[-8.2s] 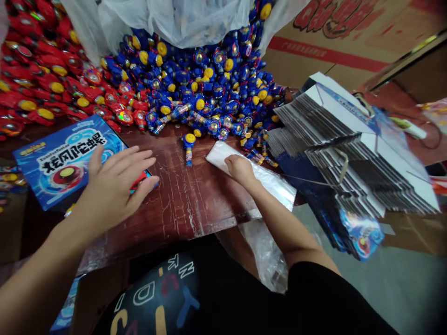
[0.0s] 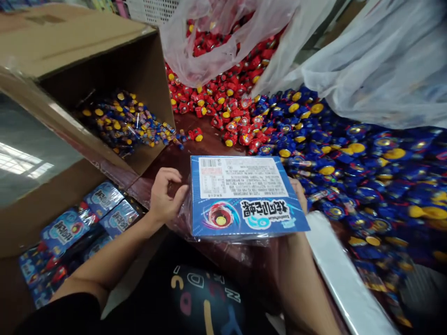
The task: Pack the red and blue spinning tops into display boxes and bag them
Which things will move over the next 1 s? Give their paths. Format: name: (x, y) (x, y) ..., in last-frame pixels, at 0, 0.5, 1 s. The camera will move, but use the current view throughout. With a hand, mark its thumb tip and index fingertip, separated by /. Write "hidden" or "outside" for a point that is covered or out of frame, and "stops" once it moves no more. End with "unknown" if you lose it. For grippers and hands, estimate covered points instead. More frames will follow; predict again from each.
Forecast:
filled blue display box: (243, 197) (243, 219) (244, 193)
clear plastic bag: (241, 209) (252, 224) (282, 192)
left hand: (186, 186)/(181, 187) (190, 181)/(182, 193) (172, 177)/(190, 128)

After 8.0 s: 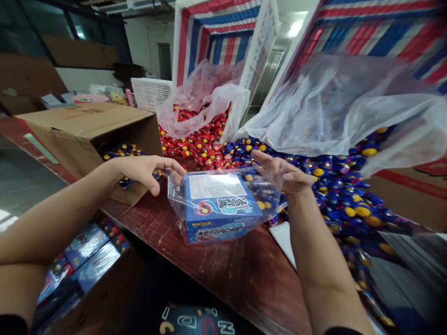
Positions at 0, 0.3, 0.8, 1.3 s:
left hand: (162, 198)/(184, 178) (174, 171)/(187, 165) (176, 179)/(181, 171) (185, 173)/(199, 157)
right hand: (283, 178)/(273, 175) (285, 172)/(285, 177) (298, 180)/(296, 183) (308, 182)/(303, 183)

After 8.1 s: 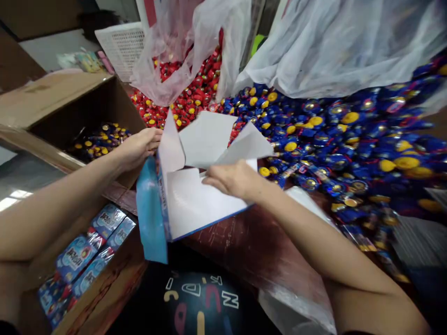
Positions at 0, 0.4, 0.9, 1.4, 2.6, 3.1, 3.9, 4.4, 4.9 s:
empty display box with turquoise insert: (199, 181) (197, 185) (197, 181) (199, 179) (190, 200) (203, 157) (197, 150) (207, 132) (204, 147)
left hand: (158, 128)/(164, 138) (130, 149)/(153, 157) (176, 165)/(164, 141) unknown
right hand: (204, 177)/(212, 177) (194, 189)/(201, 194) (199, 181)/(199, 182) (218, 174)/(223, 145) unknown

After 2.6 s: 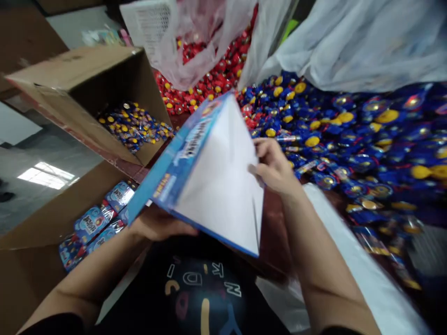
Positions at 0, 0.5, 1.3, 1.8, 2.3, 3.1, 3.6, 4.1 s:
empty display box with turquoise insert: (206, 177) (222, 139) (215, 134) (228, 116) (221, 133) (213, 141) stops
small blue toy launcher with yellow cap: hidden hidden hidden hidden hidden hidden (180, 131) (178, 148)
left hand: (199, 217)/(201, 202) (185, 170)/(186, 160) (192, 163)/(196, 158) (208, 133)/(201, 113) (209, 133)/(199, 132) (179, 145)/(181, 140) (181, 140)/(181, 138) (175, 148)/(178, 148)

